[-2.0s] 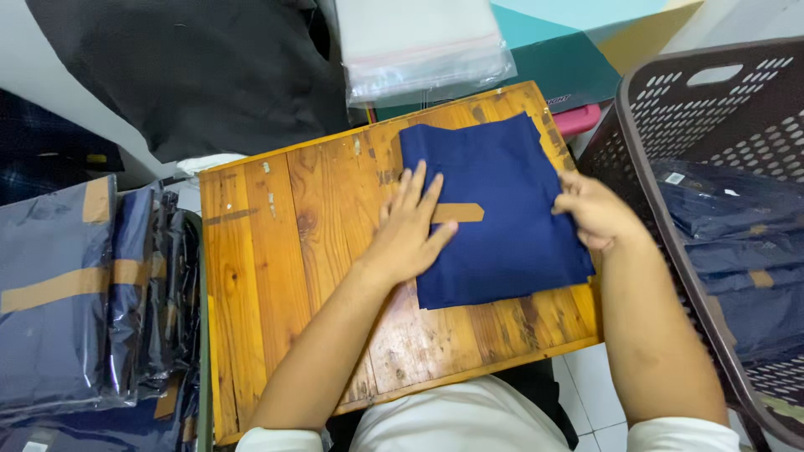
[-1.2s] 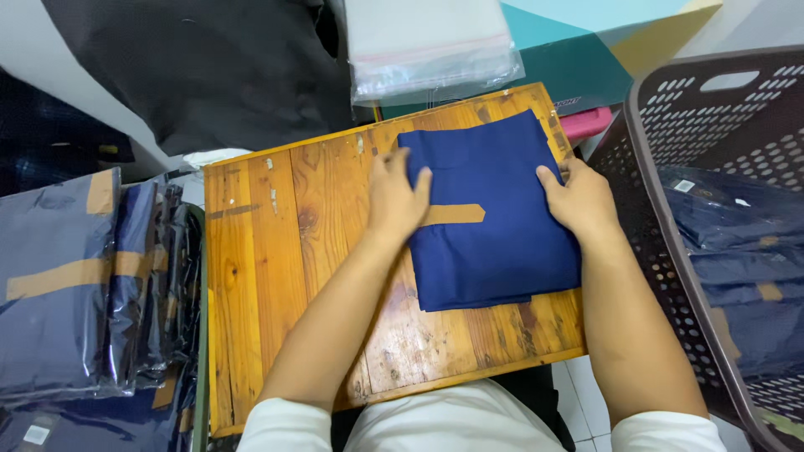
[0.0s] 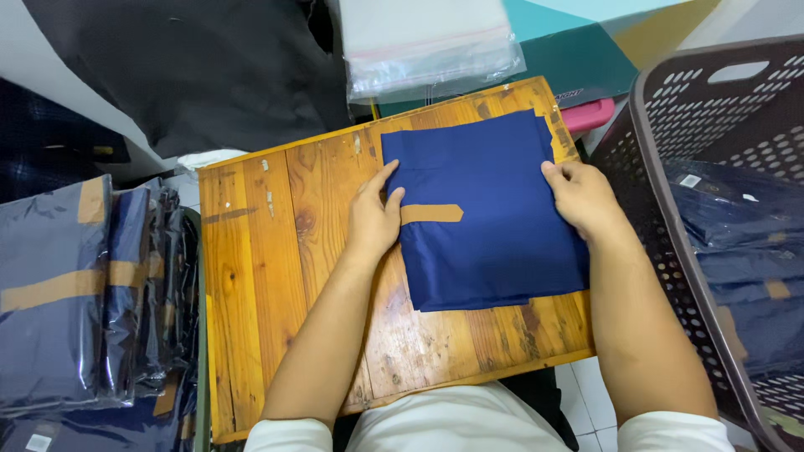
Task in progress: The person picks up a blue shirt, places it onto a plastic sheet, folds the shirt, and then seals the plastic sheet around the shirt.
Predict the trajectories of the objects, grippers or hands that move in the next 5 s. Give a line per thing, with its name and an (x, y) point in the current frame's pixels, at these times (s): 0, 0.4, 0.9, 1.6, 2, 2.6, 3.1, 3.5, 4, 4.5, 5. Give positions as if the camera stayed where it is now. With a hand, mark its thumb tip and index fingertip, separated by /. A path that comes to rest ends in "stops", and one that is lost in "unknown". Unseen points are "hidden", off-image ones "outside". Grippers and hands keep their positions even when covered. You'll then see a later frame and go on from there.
left hand: (401, 189)/(396, 159) (445, 230)/(411, 184) (469, 239)/(443, 184) (448, 199)/(410, 154) (435, 281)/(423, 177) (418, 314)/(430, 192) (446, 202)/(412, 161) (465, 254)/(427, 165) (453, 265)/(417, 190) (468, 207)/(433, 172) (480, 224)/(455, 174)
right hand: (544, 164)/(545, 176) (536, 170)/(554, 155) (487, 200)/(501, 162) (475, 196)/(488, 154) (462, 215)/(490, 161) (455, 234)/(489, 161) (459, 225)/(490, 159) (466, 208)/(510, 156) (461, 208)/(510, 158) (465, 206)/(509, 157) (542, 171)/(562, 155)

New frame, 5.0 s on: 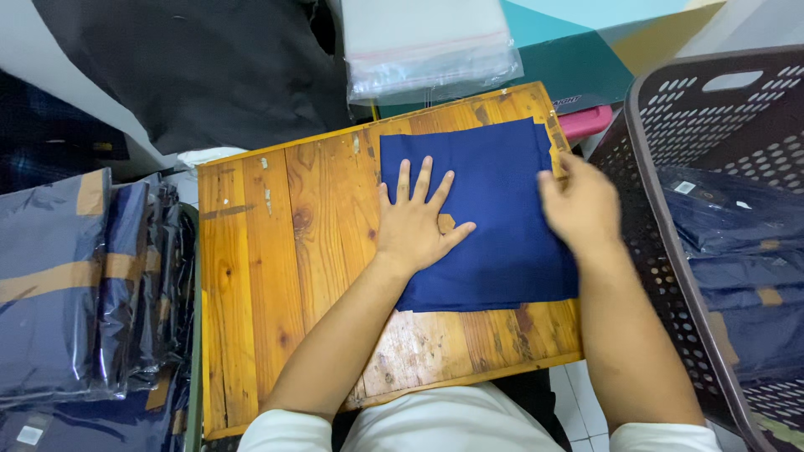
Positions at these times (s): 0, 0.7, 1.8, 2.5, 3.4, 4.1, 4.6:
left hand: (475, 225)/(451, 174) (462, 250)/(441, 187) (425, 297)/(415, 181) (407, 305)/(431, 262) (442, 263)/(416, 185) (437, 224)/(398, 163) (428, 209)/(400, 158)
right hand: (538, 174)/(557, 158) (542, 220)/(575, 210) (471, 292)/(498, 211) (472, 292)/(495, 219) (474, 254)/(494, 197) (494, 169)/(509, 142) (452, 105)/(460, 107)

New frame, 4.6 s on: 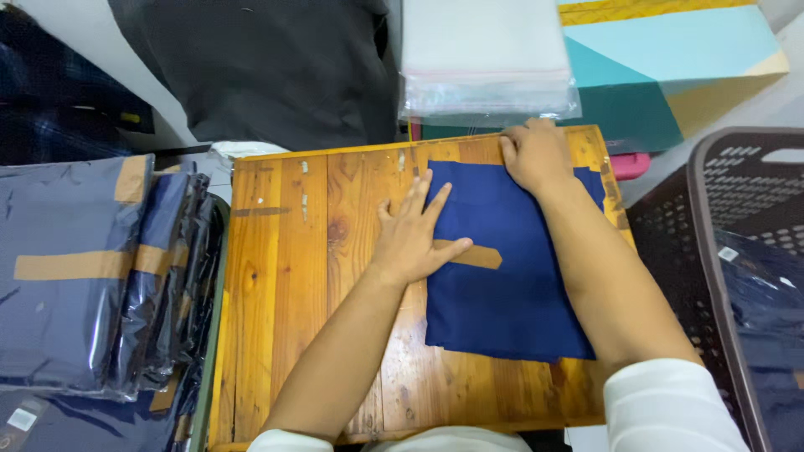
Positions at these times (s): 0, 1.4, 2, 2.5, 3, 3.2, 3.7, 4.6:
clear plastic bag: hidden hidden hidden (483, 53) (483, 50) (482, 48) (479, 46) (497, 179)
right hand: (502, 136)/(507, 138) (516, 107)/(511, 101) (478, 122)/(481, 91) (492, 103)/(491, 101) (492, 103)/(486, 99) (492, 104)/(489, 100) (500, 128)/(499, 125) (480, 262)/(475, 256)

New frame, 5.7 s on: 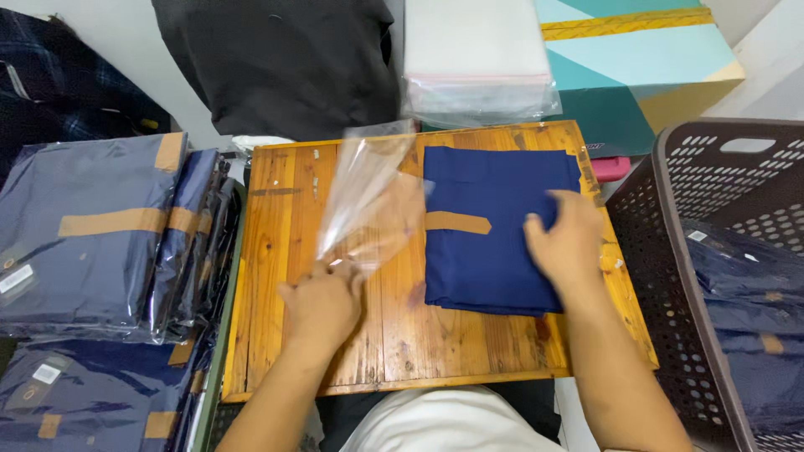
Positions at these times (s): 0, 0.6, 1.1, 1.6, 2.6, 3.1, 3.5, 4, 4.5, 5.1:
navy blue shirt with tan stripe: (500, 230) (505, 230) (506, 228) (503, 225) (554, 153) (454, 227) (467, 222) (460, 218) (460, 215) (466, 219)
clear plastic bag: (371, 207) (336, 217) (346, 227) (320, 225) stops
left hand: (359, 280)/(347, 274) (409, 303)/(381, 258) (403, 276)/(402, 265) (427, 223)/(414, 218) (446, 202)/(454, 216) (414, 207)/(402, 194) (404, 202)/(394, 180) (410, 266)/(386, 206) (414, 244)/(420, 221) (405, 279)/(417, 243)
right hand: (534, 217)/(548, 192) (544, 212)/(566, 217) (547, 216)/(571, 205) (530, 210)/(553, 191) (515, 167)/(523, 146) (467, 206)/(485, 179) (552, 280)/(555, 258) (516, 221)/(519, 205) (488, 272)/(487, 220) (509, 315)/(507, 302)

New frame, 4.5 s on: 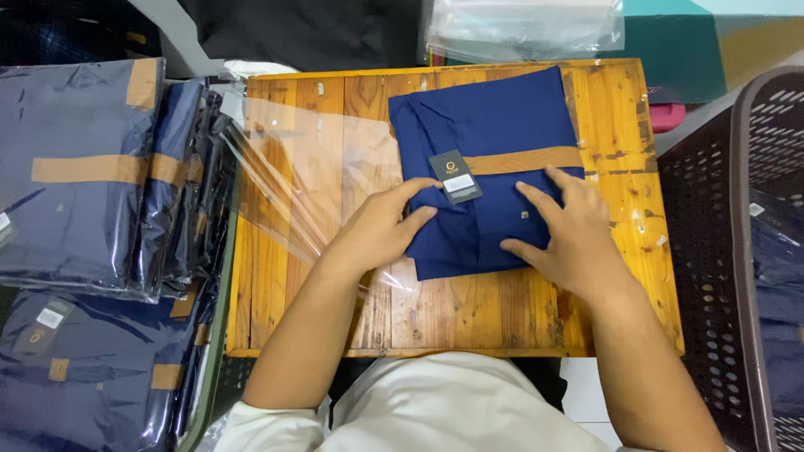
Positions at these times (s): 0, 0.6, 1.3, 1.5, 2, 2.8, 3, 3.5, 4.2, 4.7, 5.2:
navy blue shirt with tan stripe: (487, 176) (494, 180) (492, 194) (492, 192) (493, 194) (494, 193) (492, 192) (494, 192) (490, 191) (485, 174) (486, 170)
left hand: (432, 209)/(441, 181) (419, 246)/(435, 206) (423, 246)/(433, 213) (419, 239)/(430, 213) (414, 227)/(411, 211) (411, 244)/(410, 210) (413, 252)/(420, 220) (416, 254)/(434, 222) (481, 328)/(507, 273) (473, 243)/(445, 178) (482, 252)/(487, 233)
right hand: (511, 241)/(519, 184) (531, 293)/(530, 278) (503, 257)/(504, 226) (512, 239)/(512, 225) (530, 224)/(522, 221) (567, 237)/(556, 215) (595, 236)/(585, 232) (586, 278)/(601, 272) (578, 294)/(580, 257) (556, 195)/(567, 189) (570, 174)/(582, 173)

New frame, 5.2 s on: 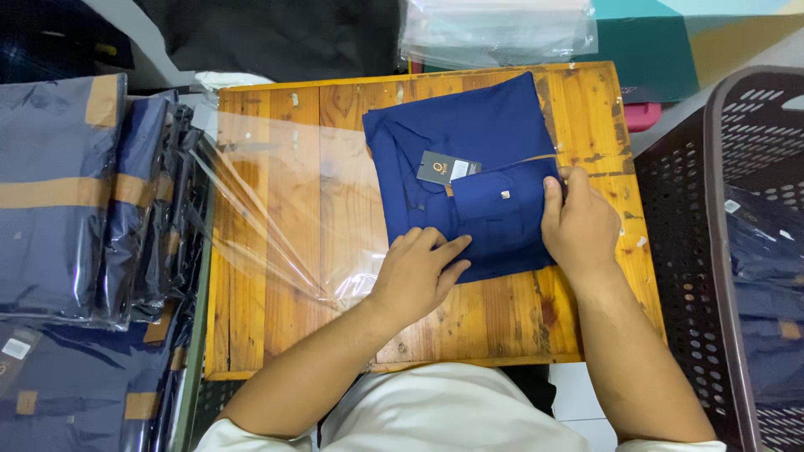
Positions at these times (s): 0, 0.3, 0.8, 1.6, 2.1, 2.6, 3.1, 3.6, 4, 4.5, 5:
navy blue shirt with tan stripe: (466, 178) (466, 178) (477, 187) (473, 222) (506, 226) (492, 223) (486, 225) (486, 223) (481, 224) (518, 215) (531, 233)
clear plastic bag: (295, 210) (295, 210) (295, 210) (295, 210) (295, 210) (295, 210) (295, 210) (295, 210) (295, 210) (316, 204) (330, 183)
left hand: (466, 262)/(469, 242) (462, 260)/(464, 243) (426, 249)/(390, 202) (446, 310)/(431, 291) (451, 279)/(445, 226) (429, 213)/(411, 207) (440, 216)/(415, 172) (493, 257)/(466, 167) (470, 245)/(480, 176) (412, 231)/(385, 193) (420, 190)/(432, 184)
right hand: (550, 180)/(562, 178) (538, 182)/(561, 169) (533, 174)/(560, 167) (504, 144)/(530, 102) (545, 189)/(550, 173) (549, 188)/(557, 161) (517, 200)/(533, 158) (463, 210)/(515, 160) (468, 229)/(495, 180) (530, 213)/(532, 184) (549, 229)/(541, 191)

